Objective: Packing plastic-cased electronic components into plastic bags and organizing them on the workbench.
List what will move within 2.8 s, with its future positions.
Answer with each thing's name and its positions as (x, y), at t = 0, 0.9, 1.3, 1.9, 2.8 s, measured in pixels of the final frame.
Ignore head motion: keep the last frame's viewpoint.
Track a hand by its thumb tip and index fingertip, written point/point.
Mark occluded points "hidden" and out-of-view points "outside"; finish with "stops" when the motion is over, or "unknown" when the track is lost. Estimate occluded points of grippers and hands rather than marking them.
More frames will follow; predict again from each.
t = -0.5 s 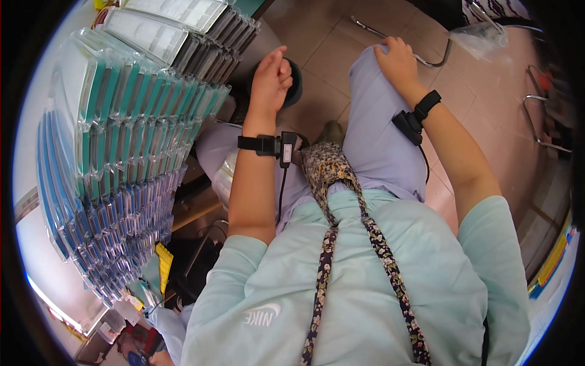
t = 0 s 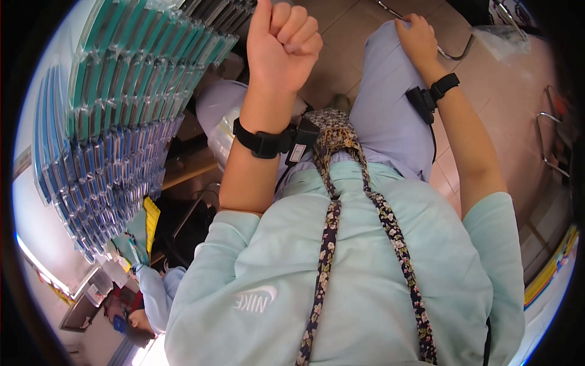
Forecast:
left hand: outside/(269, 30) (185, 18)/(218, 55) (244, 30)/(289, 51) (297, 77)/(393, 49) (312, 83)/(378, 56)
right hand: (398, 21)/(406, 19) (395, 22)/(405, 17) (394, 44)/(376, 15) (351, 93)/(349, 87) (338, 76)/(327, 57)

